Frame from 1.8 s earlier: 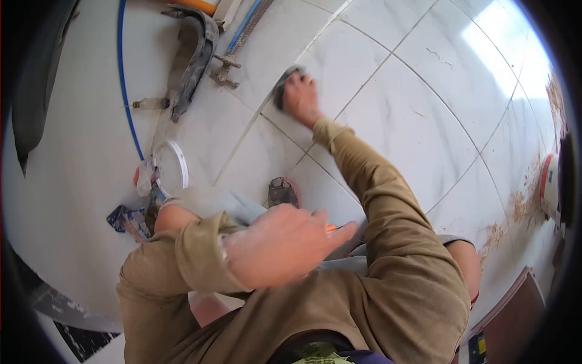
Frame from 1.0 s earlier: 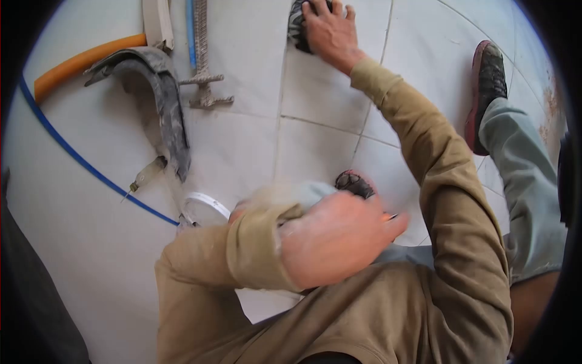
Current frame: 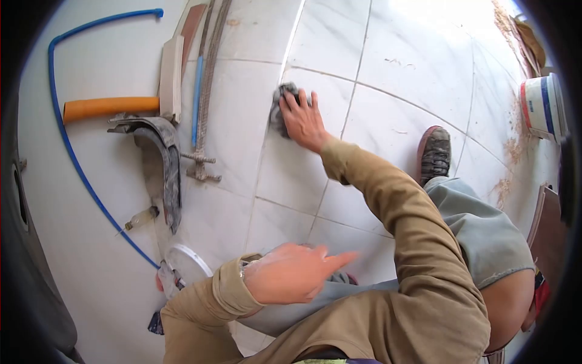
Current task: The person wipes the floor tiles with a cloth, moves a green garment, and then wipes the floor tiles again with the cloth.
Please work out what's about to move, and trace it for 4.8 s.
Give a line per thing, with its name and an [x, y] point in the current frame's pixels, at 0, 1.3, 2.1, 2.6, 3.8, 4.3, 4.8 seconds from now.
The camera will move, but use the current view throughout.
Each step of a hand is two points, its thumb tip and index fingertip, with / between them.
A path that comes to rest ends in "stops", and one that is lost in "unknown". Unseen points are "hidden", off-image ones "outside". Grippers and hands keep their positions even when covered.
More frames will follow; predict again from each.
black and white patterned cloth: [286, 109] [316, 29] [313, 44] outside [321, 18] outside outside
black and orange utility knife: hidden hidden [260, 203] [220, 295] [222, 226] [214, 230] [226, 125]
left hand: [319, 276]/[351, 254] [323, 271]/[352, 246] [281, 210]/[265, 161] [234, 300]/[215, 272] [234, 213]/[216, 186] [226, 224]/[209, 200] [238, 139]/[228, 93]
right hand: [289, 115]/[284, 96] [311, 30]/[312, 15] [314, 53]/[305, 36] outside [310, 27]/[305, 16] outside outside

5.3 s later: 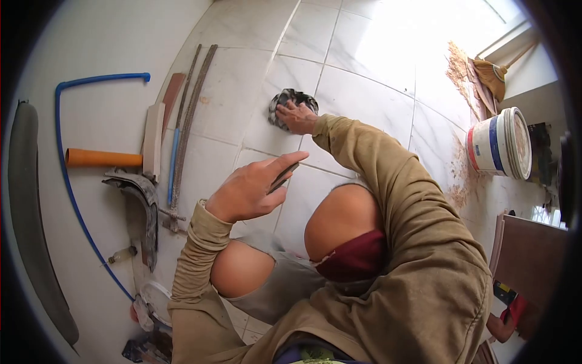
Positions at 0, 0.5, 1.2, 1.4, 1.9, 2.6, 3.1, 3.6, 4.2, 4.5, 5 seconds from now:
black and white patterned cloth: [292, 109] [288, 100] [293, 45] [301, 27] [298, 31] [308, 9] [312, 2] [306, 15] [304, 18] [310, 5] outside
black and orange utility knife: [281, 178] [228, 165] [226, 214] [222, 217] [228, 248] [216, 243] hidden hidden hidden hidden hidden
left hand: [284, 190]/[304, 152] [238, 157]/[236, 140] [221, 196]/[205, 193] [217, 197]/[199, 192] [229, 238]/[211, 228] [228, 244]/[211, 235] [243, 253]/[224, 243] [244, 244]/[226, 235] [239, 220]/[225, 210] [251, 241]/[234, 232] [250, 242]/[231, 233]
right hand: [292, 124]/[277, 111] [292, 108]/[277, 102] [290, 52]/[280, 45] [297, 32]/[290, 24] [296, 37]/[287, 31] [306, 13]/[297, 9] [309, 5]/[301, 2] [304, 19]/[296, 16] [302, 23]/[294, 20] [304, 7]/[301, 4] outside

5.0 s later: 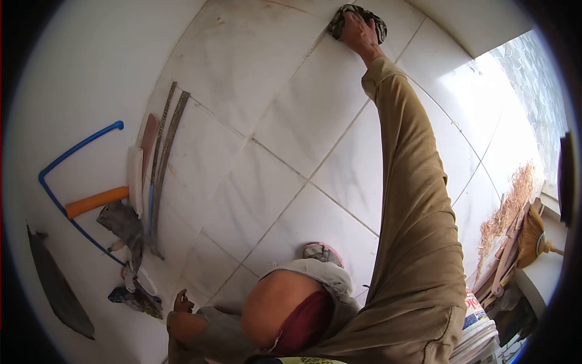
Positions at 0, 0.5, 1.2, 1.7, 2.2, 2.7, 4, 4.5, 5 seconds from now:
black and white patterned cloth: [357, 25] [261, 172] [252, 203] [276, 140] [388, 161] [188, 123] [177, 142] stops
black and orange utility knife: hidden [182, 279] [178, 284] [177, 288] [175, 291] [174, 294] outside outside [253, 363]
left hand: [192, 304]/[184, 288] [188, 287]/[183, 269] [186, 293]/[178, 273] [188, 304]/[173, 287] [194, 302]/[184, 293] [185, 301]/[172, 286] outside outside [245, 363]/outside
right hand: [347, 26]/[345, 16] [259, 189]/[248, 183] [251, 218]/[241, 214] [295, 174]/[270, 162] [402, 201]/[388, 193] [153, 176]/[126, 177] [169, 280]/[162, 274] [224, 304]/[223, 297] [205, 308]/[203, 302]

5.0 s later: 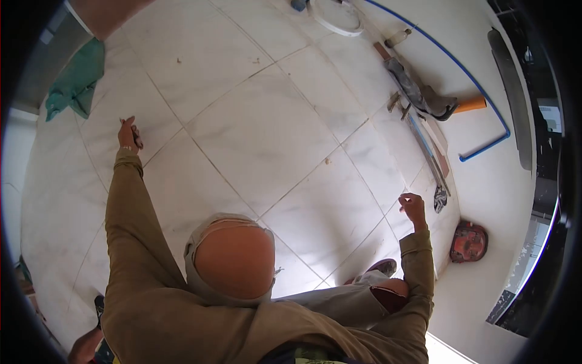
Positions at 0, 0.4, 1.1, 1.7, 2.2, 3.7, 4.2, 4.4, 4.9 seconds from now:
green shorts: [77, 80] [77, 80] [70, 87] [72, 193] [119, 202] [97, 204] hidden [35, 252] [69, 225]
black and orange utility knife: [135, 136] [101, 131] [76, 123] [83, 269] [86, 236] [44, 225] hidden hidden hidden
left hand: [134, 115]/[131, 129] [98, 121]/[100, 124] [73, 114]/[73, 118] [87, 261]/[87, 259] [82, 228]/[81, 229] [42, 205]/[44, 215] unknown
right hand: [402, 200]/[402, 196] [416, 229]/[416, 227] [422, 246]/[422, 245] [406, 185]/[406, 186] [376, 147]/[375, 146] [417, 145]/[417, 150] [355, 104]/[353, 105] [359, 104]/[356, 104] [361, 113]/[359, 115]

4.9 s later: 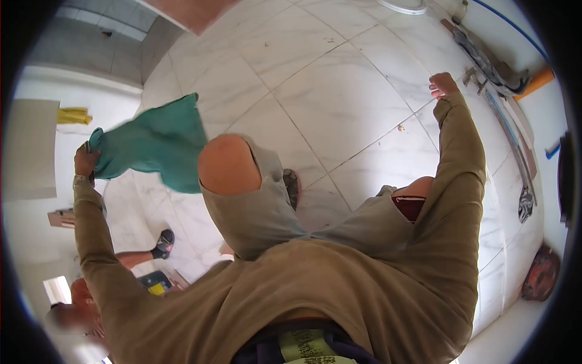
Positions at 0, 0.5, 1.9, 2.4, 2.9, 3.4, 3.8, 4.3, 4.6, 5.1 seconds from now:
green shorts: [156, 146] [203, 9] [435, 116] [492, 238] [427, 94] [473, 177] [488, 211] [487, 216] [480, 208] [480, 250]
black and orange utility knife: [91, 164] outside [355, 66] [243, 61] [316, 43] [312, 13] [414, 57] [436, 75] [466, 64] hidden
left hand: [95, 146]/[89, 150] outside [384, 62]/[379, 53] [264, 50]/[257, 46] [342, 35]/[338, 29] [328, 15]/[323, 11] [426, 50]/[420, 52] [447, 75]/[441, 74] [480, 64]/[475, 63] [474, 97]/[472, 89]
right hand: [428, 77]/[428, 81] [272, 7]/[270, 0] [443, 114]/[458, 112] [485, 248]/[491, 247] [432, 94]/[440, 91] [475, 194]/[483, 187] [475, 224]/[476, 221] [477, 231]/[490, 232] [484, 207]/[498, 206] [492, 270]/[497, 264]

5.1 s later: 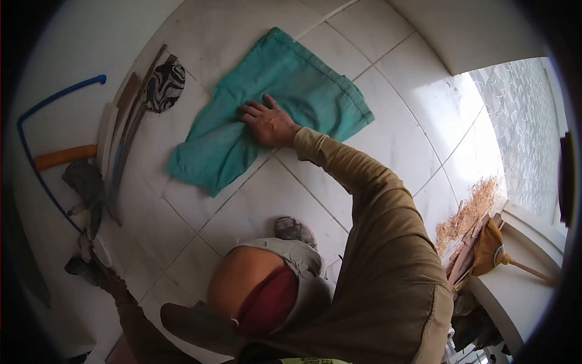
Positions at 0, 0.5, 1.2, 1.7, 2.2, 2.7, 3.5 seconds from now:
green shorts: [266, 105] [347, 31] [257, 119] [297, 74] [265, 127] [494, 155] [145, 289]
left hand: [123, 277]/[119, 274] [148, 332]/[145, 329] [117, 262]/[113, 255] [171, 354]/[171, 356] [125, 257]/[121, 248] [172, 310]/[168, 307] unknown
right hand: [254, 126]/[243, 118] [347, 13]/[346, 7] [246, 142]/[234, 139] [270, 92]/[272, 81] [269, 159]/[257, 148] [490, 98]/[492, 89] unknown

